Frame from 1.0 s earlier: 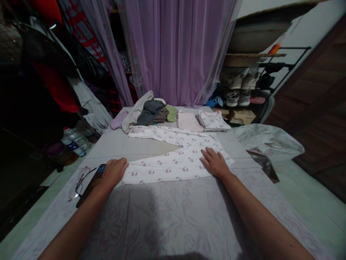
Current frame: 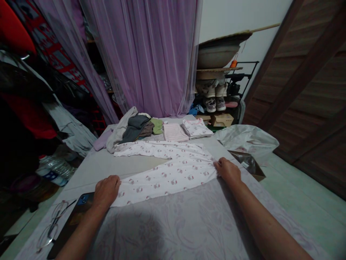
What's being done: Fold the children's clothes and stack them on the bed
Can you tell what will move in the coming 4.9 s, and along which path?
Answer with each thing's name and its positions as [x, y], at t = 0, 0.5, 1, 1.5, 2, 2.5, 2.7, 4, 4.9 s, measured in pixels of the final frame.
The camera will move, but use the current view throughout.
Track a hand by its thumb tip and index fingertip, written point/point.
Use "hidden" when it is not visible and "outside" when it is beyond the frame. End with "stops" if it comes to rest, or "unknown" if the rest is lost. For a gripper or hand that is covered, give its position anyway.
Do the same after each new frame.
left hand: [119, 181]/[118, 184] [152, 185]/[151, 174] [150, 186]/[148, 174] [139, 173]/[140, 167] [119, 150]/[115, 149] [113, 141]/[110, 142] [130, 145]/[129, 140] [175, 160]/[174, 154] [190, 189]/[193, 179]
right hand: [215, 162]/[218, 163] [188, 171]/[186, 162] [183, 173]/[182, 163] [196, 169]/[194, 162] [188, 160]/[187, 155] [188, 160]/[186, 156] [196, 146]/[195, 145] [195, 159]/[193, 152] [208, 157]/[212, 151]

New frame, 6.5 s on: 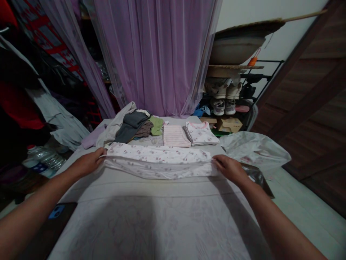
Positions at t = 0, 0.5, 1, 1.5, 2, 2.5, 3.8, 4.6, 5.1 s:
white patterned children's pants: [161, 160] [165, 156] [165, 138] [167, 170] [170, 172] [167, 171] [169, 172] [180, 170] [180, 170]
right hand: [214, 161]/[211, 161] [202, 154]/[203, 151] [218, 138]/[219, 137] [230, 182]/[222, 179] [232, 175]/[228, 171] [218, 166]/[225, 171] [197, 174]/[197, 163] [208, 160]/[208, 159] [211, 155]/[217, 159]

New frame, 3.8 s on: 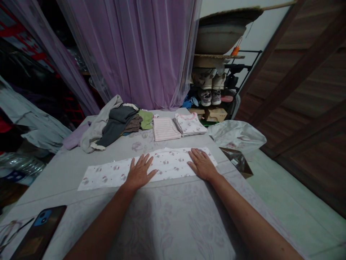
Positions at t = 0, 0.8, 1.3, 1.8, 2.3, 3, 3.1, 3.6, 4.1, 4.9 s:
white patterned children's pants: [161, 164] [172, 161] [172, 161] [169, 157] [166, 163] stops
left hand: [156, 170]/[153, 158] [171, 162]/[171, 155] [171, 161]/[171, 152] [167, 167]/[169, 163] [164, 178]/[167, 173] [183, 182]/[183, 171] [181, 182]/[182, 173] [160, 170]/[164, 167] [159, 167]/[164, 161] [166, 156]/[169, 151]
right hand: [187, 163]/[187, 153] [197, 149]/[197, 148] [200, 144]/[205, 147] [206, 161]/[198, 158] [205, 171]/[201, 171] [207, 172]/[203, 172] [206, 172]/[202, 172] [189, 174]/[186, 174] [190, 175]/[188, 175] [184, 178]/[180, 175]

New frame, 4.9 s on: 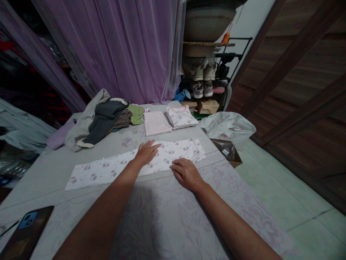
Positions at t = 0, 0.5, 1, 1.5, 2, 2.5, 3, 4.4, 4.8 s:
left hand: [156, 150]/[160, 145] [152, 146]/[150, 145] [156, 146]/[153, 151] [157, 145]/[156, 147] [157, 140]/[158, 138] [157, 139]/[159, 137] [161, 169]/[165, 162] [156, 174]/[164, 166] [158, 174]/[165, 166]
right hand: [174, 170]/[170, 168] [175, 169]/[170, 167] [175, 169]/[170, 167] [176, 168]/[171, 167] [176, 168]/[171, 167] [175, 169]/[170, 167] [177, 169]/[170, 168] [161, 140]/[165, 141] [162, 142]/[163, 139]

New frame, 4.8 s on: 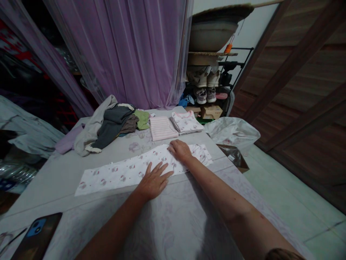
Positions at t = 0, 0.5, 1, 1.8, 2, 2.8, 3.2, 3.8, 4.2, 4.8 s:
white patterned children's pants: [157, 160] [157, 160] [157, 160] [158, 163] [158, 163] [155, 163] [158, 164] [159, 168] [157, 168] [157, 163]
left hand: [166, 180]/[173, 172] [162, 183]/[164, 169] [119, 183]/[120, 172] [93, 175]/[91, 178] [92, 172]/[93, 177] [99, 174]/[100, 165] [120, 178]/[123, 169] stops
right hand: [169, 148]/[170, 144] [186, 159]/[185, 150] [187, 160]/[186, 154] [186, 163]/[185, 158] [186, 163]/[185, 158] [165, 165]/[163, 156] [160, 148]/[163, 145] [165, 155]/[162, 154] [165, 156]/[165, 158] [157, 149]/[159, 150]

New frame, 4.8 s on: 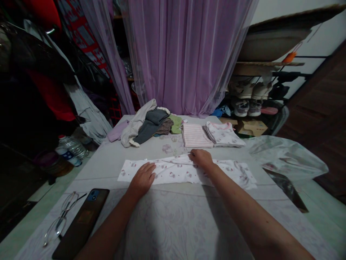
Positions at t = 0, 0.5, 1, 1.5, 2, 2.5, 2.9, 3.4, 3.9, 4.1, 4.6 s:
white patterned children's pants: [183, 170] [184, 170] [184, 171] [190, 173] [190, 173] [190, 173] [190, 174] [190, 173] [188, 172] [192, 173] [191, 169]
left hand: [154, 174]/[157, 167] [155, 175]/[157, 165] [155, 174]/[156, 165] [186, 161]/[188, 159] [192, 159]/[192, 155] [193, 153]/[192, 155] [198, 154]/[197, 156] [195, 151]/[196, 154] [187, 155]/[189, 153] [194, 165]/[196, 159] [198, 177]/[199, 170]
right hand: [191, 155]/[192, 157] [198, 157]/[197, 156] [201, 158]/[195, 157] [203, 161]/[200, 161] [205, 163]/[204, 164] [204, 161]/[204, 162] [205, 159]/[205, 160] [203, 160]/[201, 157] [202, 162]/[197, 158] [202, 160]/[197, 158] [251, 171]/[254, 166]

